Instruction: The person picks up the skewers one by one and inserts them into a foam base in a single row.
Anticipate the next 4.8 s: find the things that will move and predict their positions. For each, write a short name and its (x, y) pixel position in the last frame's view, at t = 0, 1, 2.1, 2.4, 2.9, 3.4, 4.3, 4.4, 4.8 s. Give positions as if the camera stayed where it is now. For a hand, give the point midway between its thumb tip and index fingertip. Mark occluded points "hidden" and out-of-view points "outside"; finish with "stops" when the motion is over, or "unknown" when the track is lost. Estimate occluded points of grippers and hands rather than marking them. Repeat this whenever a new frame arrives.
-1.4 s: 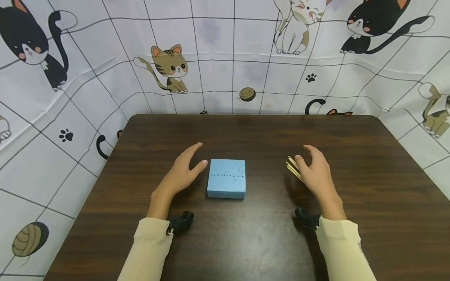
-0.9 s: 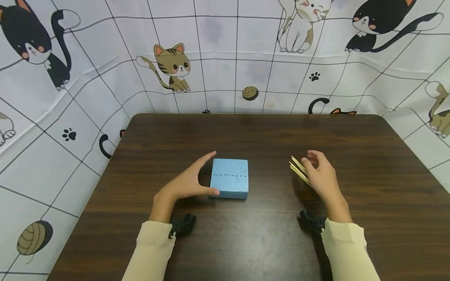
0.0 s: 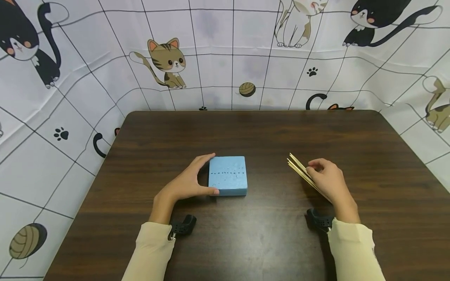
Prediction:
thin bamboo skewer: hidden hidden hidden (321, 181) (321, 167) (298, 142) (230, 132) (225, 133) (217, 139)
right hand: (304, 165) (310, 173) (309, 178) (312, 177) (315, 163) (297, 145) (227, 139) (222, 141) (216, 145)

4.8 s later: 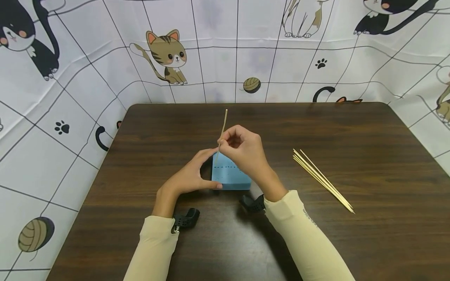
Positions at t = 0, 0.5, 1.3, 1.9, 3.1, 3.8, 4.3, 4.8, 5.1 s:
thin bamboo skewer: (221, 137) (219, 141) (217, 148) stops
right hand: (221, 143) (219, 148) (217, 155) (236, 143) (312, 159) (315, 170) (314, 173) (315, 173) (320, 167)

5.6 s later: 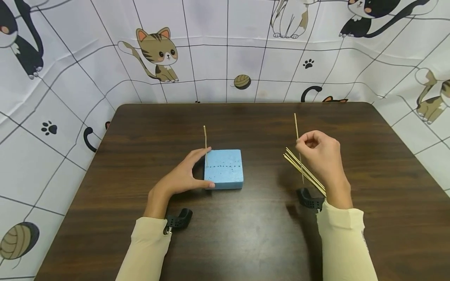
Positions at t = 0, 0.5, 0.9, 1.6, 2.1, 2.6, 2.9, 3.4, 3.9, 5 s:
thin bamboo skewer: (299, 148) (270, 134) (240, 130) (216, 137) (210, 142) (205, 138) (209, 143) stops
right hand: (298, 144) (270, 134) (240, 133) (214, 139) (208, 144) (202, 141) (222, 139) (264, 147) (289, 161) (294, 170)

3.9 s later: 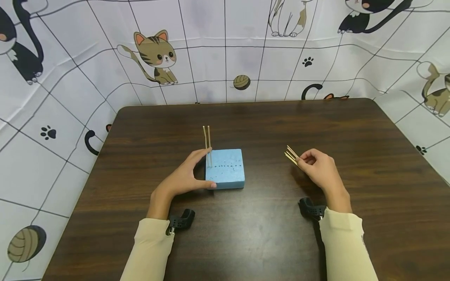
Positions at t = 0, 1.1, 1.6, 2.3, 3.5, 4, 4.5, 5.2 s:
thin bamboo skewer: hidden (323, 176) (311, 169) (262, 132) (221, 135) (217, 145) stops
right hand: (296, 160) (302, 170) (298, 157) (262, 127) (220, 134) (216, 144) (216, 148) (247, 142)

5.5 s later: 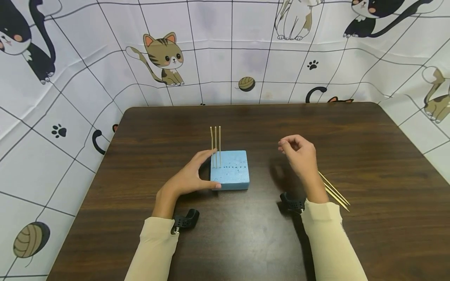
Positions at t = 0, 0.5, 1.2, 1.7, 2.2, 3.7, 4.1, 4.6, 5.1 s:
thin bamboo skewer: (324, 177) (324, 177) (324, 176) (324, 176) (329, 166) (236, 131) (229, 134) (227, 137) (222, 144)
right hand: (278, 142) (303, 151) (312, 165) (313, 168) (321, 159) (235, 133) (228, 136) (227, 138) (223, 147)

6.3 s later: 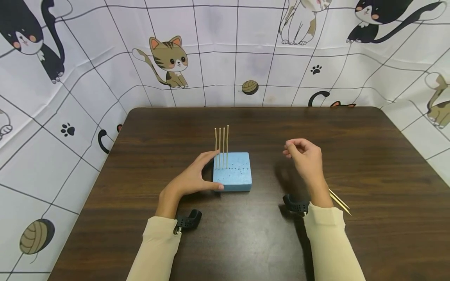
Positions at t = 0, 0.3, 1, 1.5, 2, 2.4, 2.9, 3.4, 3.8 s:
thin bamboo skewer: (321, 180) (321, 180) (321, 180) (322, 181) (322, 182) (319, 169) (282, 140) (248, 129) (236, 137)
right hand: (282, 144) (303, 154) (314, 168) (312, 173) (310, 176) (312, 164) (280, 140) (247, 135) (238, 139)

